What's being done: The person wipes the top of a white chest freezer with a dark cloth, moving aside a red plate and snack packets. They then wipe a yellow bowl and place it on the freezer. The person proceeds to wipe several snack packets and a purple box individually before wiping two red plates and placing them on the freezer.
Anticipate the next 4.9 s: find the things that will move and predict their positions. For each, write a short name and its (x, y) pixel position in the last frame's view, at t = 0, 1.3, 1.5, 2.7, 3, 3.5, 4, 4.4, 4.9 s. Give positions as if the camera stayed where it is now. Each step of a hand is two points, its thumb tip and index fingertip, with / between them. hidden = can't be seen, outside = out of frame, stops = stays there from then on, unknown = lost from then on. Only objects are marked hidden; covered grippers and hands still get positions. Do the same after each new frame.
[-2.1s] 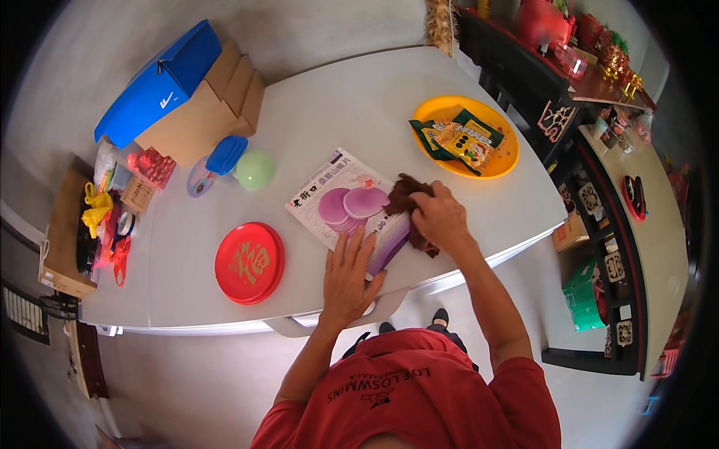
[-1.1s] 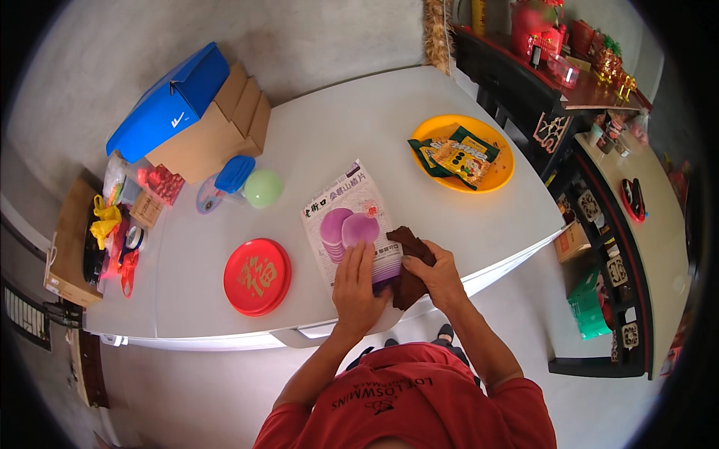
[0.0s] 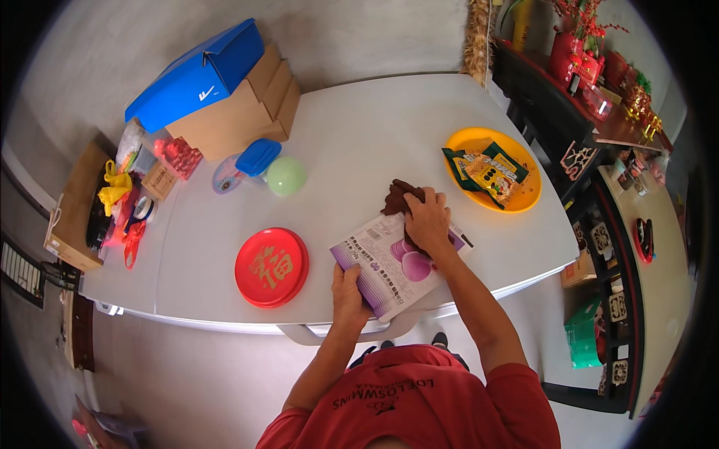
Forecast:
dark brown cloth: (404, 204) (370, 276) (369, 283) (353, 247) (367, 293) (408, 262) (397, 212) (421, 236) (384, 283)
right hand: (405, 216)/(402, 200) (376, 293)/(373, 270) (382, 301)/(376, 277) (359, 258)/(348, 241) (378, 309)/(364, 296) (413, 284)/(409, 260) (400, 220)/(396, 203) (423, 247)/(417, 226) (399, 298)/(388, 280)

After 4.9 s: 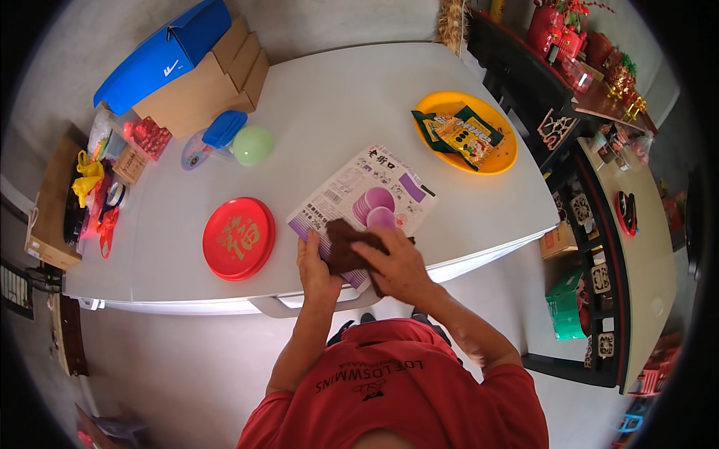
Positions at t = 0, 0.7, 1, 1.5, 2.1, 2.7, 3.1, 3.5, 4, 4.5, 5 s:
dark brown cloth: (354, 249) (436, 223) (467, 213) (482, 224) (471, 216) (476, 213) (476, 206) (431, 205) (436, 201) (367, 178) (329, 153)
white and purple snack packet: (362, 213) (340, 204) (396, 151) (464, 121) (471, 124) stops
red plate with gold character: (238, 238) (238, 238) (238, 238) (238, 238) (238, 238) (238, 238) (236, 240) (300, 209) (345, 203) (348, 195) (350, 189)
stack of red plates: hidden hidden hidden hidden hidden hidden (243, 245) (308, 215) (354, 212) hidden hidden
left hand: (311, 231)/(317, 218) (288, 242)/(293, 227) (343, 176)/(345, 166) (439, 132)/(421, 129) (464, 153)/(421, 130) (310, 193)/(276, 184) (221, 248)/(206, 253) (269, 210)/(263, 204) (312, 194)/(308, 182) (310, 190)/(308, 187) (303, 185)/(321, 170)
right hand: (370, 265)/(357, 245) (440, 234)/(437, 211) (473, 225)/(469, 203) (479, 232)/(477, 206) (478, 234)/(476, 210) (488, 226)/(482, 205) (487, 218)/(484, 196) (438, 225)/(438, 199) (449, 208)/(442, 188) (379, 202)/(374, 180) (325, 175)/(323, 156)

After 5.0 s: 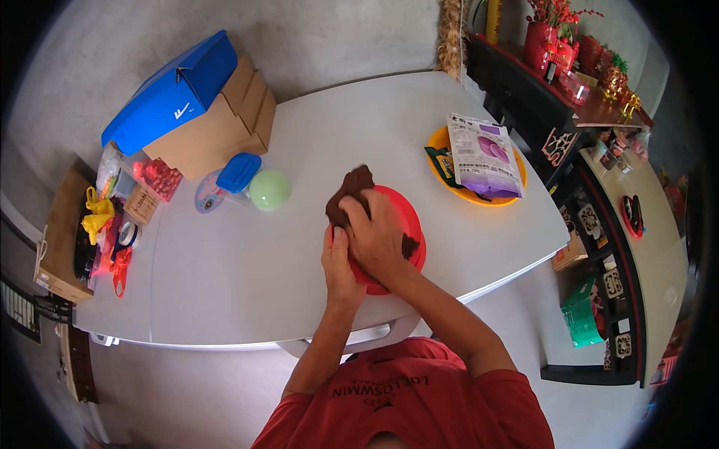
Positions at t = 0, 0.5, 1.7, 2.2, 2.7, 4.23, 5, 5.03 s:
dark brown cloth: (354, 199) (367, 242) (385, 205) (358, 238) (338, 274) (326, 264) (399, 267) (398, 270)
red plate with gold character: (379, 236) (367, 235) (371, 257) (388, 253) (359, 255) (368, 261) (353, 274) (351, 270)
left hand: (329, 231)/(345, 214) (319, 237)/(328, 220) (331, 251)/(330, 224) (331, 254)/(347, 229) (298, 264)/(321, 238) (352, 284)/(340, 256) (324, 280)/(320, 264) (321, 278)/(317, 262)
right hand: (350, 220)/(349, 202) (372, 286)/(366, 261) (383, 246)/(383, 216) (364, 274)/(354, 250) (361, 309)/(341, 292) (353, 287)/(332, 278) (400, 240)/(392, 229) (399, 244)/(391, 233)

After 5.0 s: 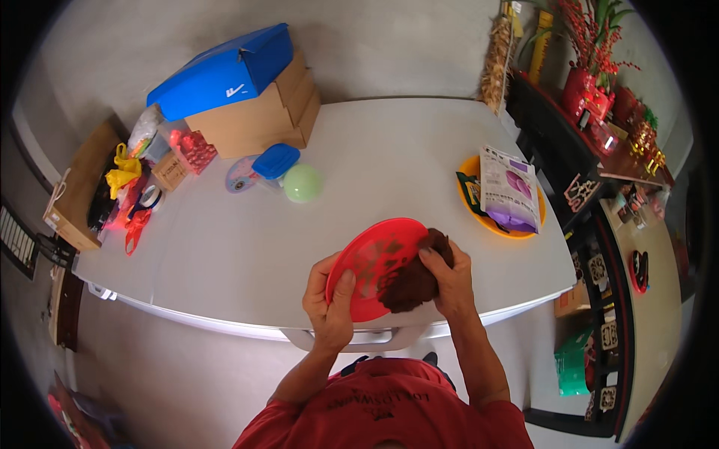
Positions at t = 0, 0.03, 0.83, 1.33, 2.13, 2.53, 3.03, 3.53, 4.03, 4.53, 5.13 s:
dark brown cloth: (416, 276) (415, 279) (440, 242) (421, 269) (396, 227) (360, 290) (406, 290) (407, 257) (528, 308) (560, 312) (550, 311)
red plate with gold character: (379, 269) (378, 266) (395, 287) (382, 264) (387, 286) (355, 263) (362, 270) (366, 273) (456, 266) (481, 266) (489, 263)
left hand: (348, 272)/(346, 257) (345, 270)/(343, 256) (359, 280)/(356, 260) (345, 283)/(338, 250) (356, 294)/(371, 274) (288, 275)/(337, 250) (306, 280)/(336, 251) (339, 298)/(348, 272) (447, 304)/(454, 275) (483, 300)/(502, 284) (381, 245)/(360, 225)
right hand: (422, 251)/(416, 240) (421, 254)/(414, 244) (430, 280)/(421, 255) (411, 294)/(411, 270) (396, 254)/(394, 229) (372, 305)/(366, 285) (411, 282)/(415, 269) (403, 286)/(403, 261) (536, 309)/(535, 292) (576, 309)/(571, 293) (567, 308)/(554, 296)

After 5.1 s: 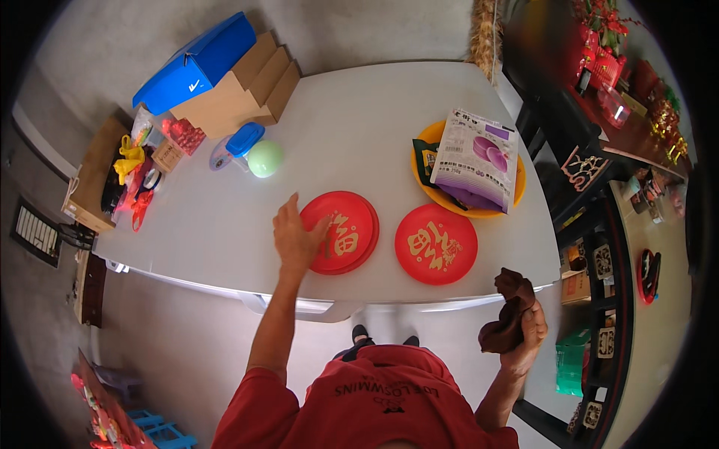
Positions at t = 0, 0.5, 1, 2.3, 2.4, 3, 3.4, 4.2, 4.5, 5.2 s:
dark brown cloth: (508, 312) (435, 314) (344, 216) (335, 208) (343, 225) (339, 270) (299, 257) (330, 231) (289, 223) (289, 253)
red plate with gold character: (338, 231) (327, 226) (324, 235) (305, 236) (302, 234) (321, 261) (313, 263) (298, 233) (304, 240) (295, 219)
left hand: (327, 217)/(305, 199) (298, 209)/(295, 206) (284, 218)/(294, 210) (275, 233)/(287, 211) (268, 231)/(280, 209) (291, 248)/(303, 224) (282, 246)/(299, 224) (264, 226)/(279, 207) (268, 234)/(284, 208) (255, 220)/(272, 202)
right hand: (529, 313)/(517, 295) (453, 317)/(446, 299) (336, 243)/(353, 198) (323, 239)/(329, 207) (332, 256)/(339, 223) (382, 205)/(363, 208) (298, 228)/(297, 208) (340, 236)/(332, 203) (292, 222)/(286, 201) (295, 257)/(287, 238)

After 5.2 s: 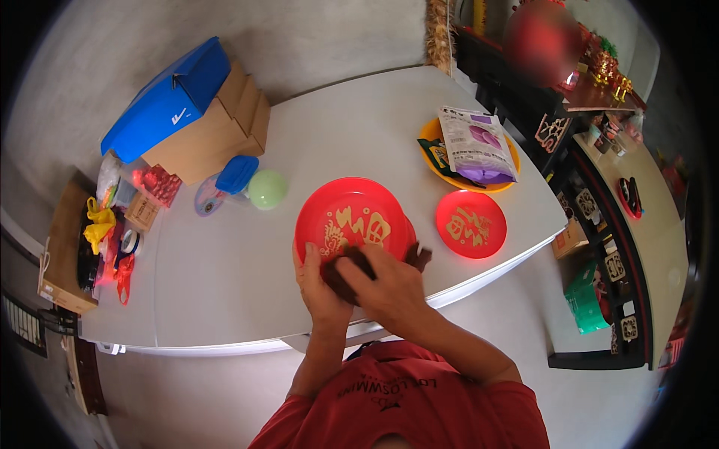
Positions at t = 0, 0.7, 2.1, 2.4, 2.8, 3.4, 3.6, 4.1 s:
dark brown cloth: (354, 269) (372, 242) (421, 214) (363, 242) (399, 179) (392, 204) (371, 256) (344, 236)
red plate with gold character: (351, 232) (349, 242) (362, 241) (369, 217) (361, 231) (349, 237) (360, 221) (340, 242)
left hand: (302, 246)/(312, 223) (315, 251)/(316, 228) (351, 270)/(357, 250) (357, 268)/(359, 257) (346, 268)/(349, 250) (323, 258)/(326, 234) (325, 250)/(340, 228) (289, 259)/(339, 223)
right hand: (359, 273)/(349, 254) (385, 226)/(377, 200) (464, 170)/(443, 162) (350, 261)/(349, 232) (390, 201)/(393, 164) (392, 220)/(396, 183) (369, 276)/(359, 247) (343, 270)/(323, 256)

